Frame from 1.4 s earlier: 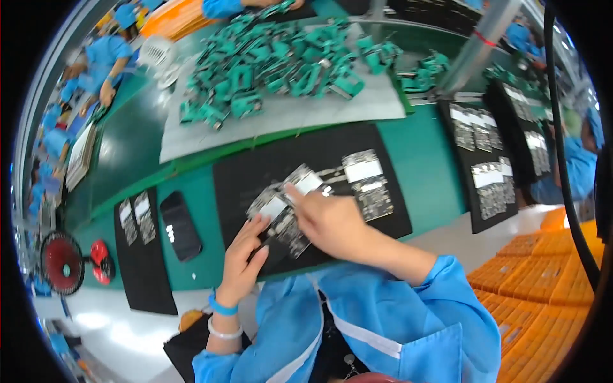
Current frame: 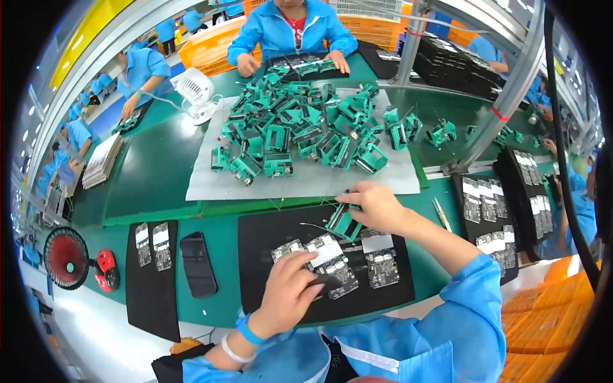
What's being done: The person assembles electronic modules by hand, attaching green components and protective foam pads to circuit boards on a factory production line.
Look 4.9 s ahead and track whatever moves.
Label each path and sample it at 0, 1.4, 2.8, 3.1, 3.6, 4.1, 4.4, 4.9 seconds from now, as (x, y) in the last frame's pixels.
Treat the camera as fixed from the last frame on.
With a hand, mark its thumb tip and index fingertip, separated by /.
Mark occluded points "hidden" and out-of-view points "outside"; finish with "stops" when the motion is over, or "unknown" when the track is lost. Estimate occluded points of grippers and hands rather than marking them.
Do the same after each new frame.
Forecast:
green plastic module: (345, 221) (272, 226) (262, 246) (262, 248) (266, 248) (265, 248) (266, 247) (272, 248)
small black foam pad: (326, 284) hidden (290, 285) (290, 269) (292, 268) stops
circuit board with white label: (295, 263) (283, 273) (284, 280) stops
left hand: (315, 284)/(310, 279) (292, 309)/(283, 307) (285, 295)/(280, 288) (280, 282)/(279, 269) (283, 281)/(283, 269) stops
right hand: (354, 209)/(342, 195) (291, 234)/(289, 217) (283, 249)/(277, 237) (278, 250)/(276, 237) (284, 250)/(281, 239) (280, 249)/(277, 236) (281, 250)/(277, 237) (283, 249)/(273, 224)

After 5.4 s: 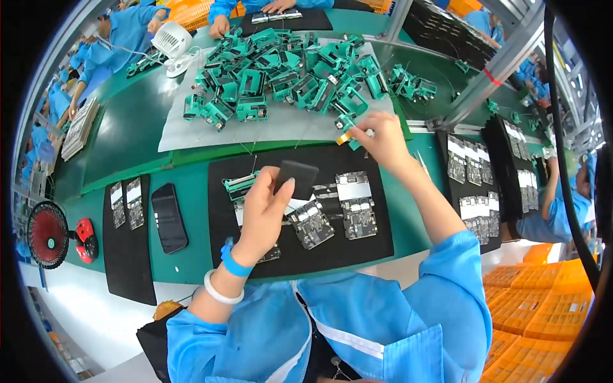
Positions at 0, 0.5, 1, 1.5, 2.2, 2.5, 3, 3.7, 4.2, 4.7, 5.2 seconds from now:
green plastic module: (352, 132) (314, 177) (304, 155) (294, 176) (294, 178) (292, 180) (292, 181) (289, 184) (294, 178) stops
green plastic module: (352, 103) (352, 103) (352, 103) (352, 103) (352, 103) (352, 103) (352, 103) (352, 103) (352, 102) (382, 153) (369, 195)
small black foam pad: (297, 179) (280, 164) (326, 245) (314, 252) (309, 215) (310, 211) (309, 208) (311, 210) (310, 207) (321, 168) (337, 171)
left hand: (288, 184)/(292, 171) (262, 160)/(286, 149) (320, 252)/(308, 247) (305, 254)/(289, 251) (297, 230)/(299, 215) (297, 223)/(301, 209) (298, 222)/(299, 207) (299, 222)/(301, 213) (297, 220)/(301, 212) (314, 169)/(338, 168) (321, 169)/(337, 167)
right hand: (351, 132)/(358, 134) (357, 150)/(314, 153) (308, 172)/(306, 156) (298, 190)/(296, 174) (299, 191)/(296, 174) (299, 190)/(295, 174) (300, 191)/(296, 177) (301, 196)/(295, 182) (356, 104)/(360, 91) (377, 143)/(375, 132) (388, 164)/(361, 157)

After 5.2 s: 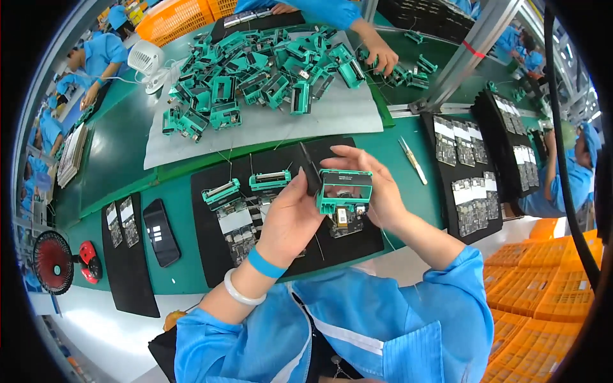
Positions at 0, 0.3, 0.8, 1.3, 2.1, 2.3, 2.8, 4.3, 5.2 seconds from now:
green plastic module: (345, 191) (368, 170) (335, 160) (327, 162) (326, 165) stops
small black foam pad: (310, 169) (320, 167) (342, 246) (339, 247) (345, 202) (341, 195) stops
circuit board with white label: (346, 216) (346, 216) (332, 205) (331, 206) (334, 211) stops
left hand: (294, 169)/(310, 165) (318, 175)/(332, 169) (335, 250)/(325, 243) (332, 250)/(330, 237) (329, 213)/(336, 199) (327, 207)/(332, 191) (330, 199)/(331, 196) stops
right hand: (362, 156)/(335, 151) (365, 186)/(360, 166) (333, 172)/(336, 157) (326, 174)/(329, 159) (332, 179)/(330, 162) (332, 178)/(330, 162) (329, 177)/(328, 160) stops

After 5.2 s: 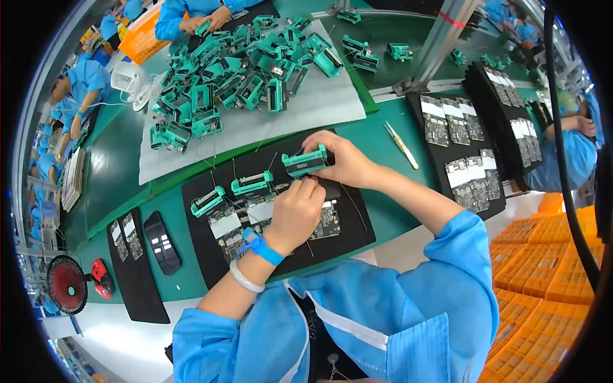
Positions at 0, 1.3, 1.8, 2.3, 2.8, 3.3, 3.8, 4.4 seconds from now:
green plastic module: (208, 201) (204, 186) (202, 199) (195, 199) (107, 245) (95, 213) (96, 181) (88, 203)
green plastic module: (252, 184) (252, 184) (252, 184) (229, 181) (119, 222) (95, 197) (97, 170) (81, 193)
green plastic module: (306, 162) (285, 154) (285, 154) (274, 160) (138, 193) (96, 180) (97, 159) (89, 170)
small black foam pad: (329, 190) (234, 165) (189, 167) (192, 250) (118, 279) (97, 230) (99, 200) (276, 314)
black foam tray: (277, 209) (277, 209) (277, 209) (266, 215) (162, 244) (113, 188) (115, 163) (96, 180)
circuit board with white label: (229, 234) (229, 234) (229, 234) (226, 242) (138, 280) (109, 205) (108, 175) (101, 183)
circuit board with white label: (262, 215) (262, 215) (262, 215) (261, 223) (151, 252) (110, 185) (111, 158) (103, 166)
circuit board with white label: (324, 210) (324, 210) (324, 210) (306, 206) (165, 224) (109, 166) (111, 141) (102, 149)
left hand: (318, 199)/(318, 192) (231, 161)/(236, 166) (180, 170)/(192, 163) (184, 254)/(190, 252) (115, 283)/(117, 272) (93, 235)/(97, 228) (99, 211)/(98, 205) (265, 313)/(297, 276)
right hand: (312, 169)/(308, 152) (347, 159)/(345, 151) (364, 169)/(357, 161) (348, 195)/(344, 167) (195, 202)/(190, 177) (140, 178)/(144, 175) (454, 127)/(449, 121) (479, 171)/(496, 169)

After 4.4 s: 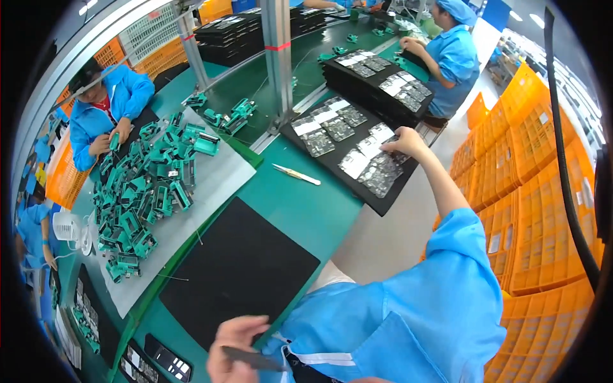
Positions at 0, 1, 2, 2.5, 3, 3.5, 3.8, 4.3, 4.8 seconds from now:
small black foam pad: (254, 359) (325, 236) (265, 319) (279, 290) (269, 289) (271, 289) (262, 298) (248, 312) (247, 314)
circuit board with white label: (366, 173) (316, 214) (208, 317) stops
circuit board with white label: (380, 158) (340, 188) (240, 292) (229, 282) (229, 282) (229, 282) (229, 282) (238, 291) (234, 293)
circuit board with white label: (391, 143) (360, 169) (260, 262) (259, 259) (254, 258) (253, 259) (254, 257) (252, 265) (252, 265)
metal tweezers: (297, 174) (297, 174) (278, 172) (255, 226) (242, 253) (241, 254) (242, 253) (229, 266) (224, 277)
left hand: (243, 361)/(254, 325) (319, 234)/(323, 236) (260, 320)/(251, 321) (272, 290)/(264, 291) (266, 290)/(258, 292) (266, 289)/(259, 291) unknown
right hand: (381, 147)/(396, 134) (353, 190)/(350, 162) (285, 182)/(285, 172) (266, 233)/(255, 216) (267, 256)/(251, 245) (265, 257)/(248, 246) (267, 259)/(250, 248) (256, 275)/(240, 263) (249, 286)/(232, 275)

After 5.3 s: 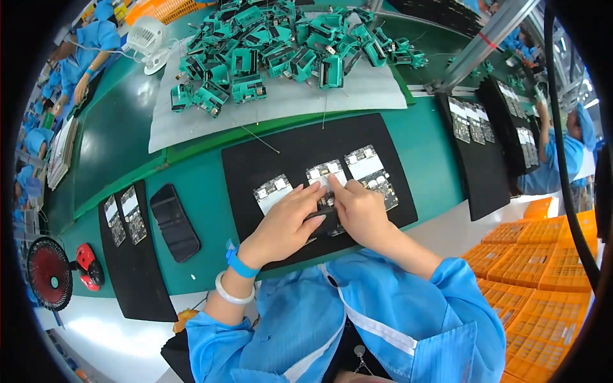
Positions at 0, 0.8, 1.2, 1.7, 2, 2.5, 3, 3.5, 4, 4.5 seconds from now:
green plastic module: (331, 73) (331, 73) (331, 73) (331, 73) (331, 73) (331, 73) (330, 150) (314, 149) (264, 172) (263, 174)
small black foam pad: (324, 224) (286, 245) (277, 237) (278, 237) (274, 237) (269, 236) (319, 207) (290, 210) (296, 252) (284, 219)
circuit board with white label: (275, 198) (284, 212) (281, 208) (279, 211) (284, 214) (285, 215) (276, 236) (276, 236) (282, 218) (282, 219)
metal tweezers: (327, 172) (301, 182) (279, 188) (277, 189) (298, 179) (335, 167) (376, 154) (417, 142) stops
left hand: (320, 219)/(327, 187) (279, 246)/(269, 247) (272, 237)/(260, 240) (273, 237)/(265, 237) (270, 235)/(258, 237) (266, 234)/(255, 238) (316, 214)/(314, 200) (283, 213)/(287, 203) (291, 257)/(280, 258) (275, 238)/(274, 224)
right hand: (339, 197)/(331, 176) (320, 203)/(309, 183) (292, 213)/(282, 192) (292, 215)/(281, 194) (314, 195)/(310, 174) (360, 95)/(352, 76) (358, 171)/(356, 156) (321, 175)/(306, 136) (272, 182)/(266, 168) (268, 183)/(264, 170)

